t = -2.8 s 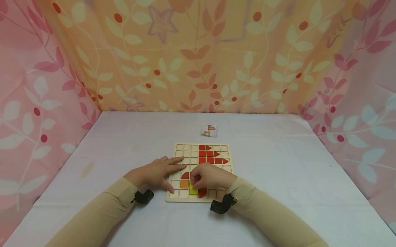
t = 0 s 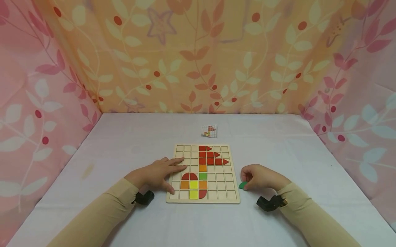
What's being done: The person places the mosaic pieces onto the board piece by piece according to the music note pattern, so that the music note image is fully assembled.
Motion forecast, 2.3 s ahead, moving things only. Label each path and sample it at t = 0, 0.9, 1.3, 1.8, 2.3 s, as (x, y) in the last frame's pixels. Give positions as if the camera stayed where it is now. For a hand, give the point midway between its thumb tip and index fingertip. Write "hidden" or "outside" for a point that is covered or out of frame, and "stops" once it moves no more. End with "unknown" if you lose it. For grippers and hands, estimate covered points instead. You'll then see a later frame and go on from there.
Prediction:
green quarter-circle mosaic piece: (243, 185) (230, 167) (208, 175) (192, 183) (185, 194)
right hand: (246, 187) (229, 170) (207, 175) (189, 183) (181, 193)

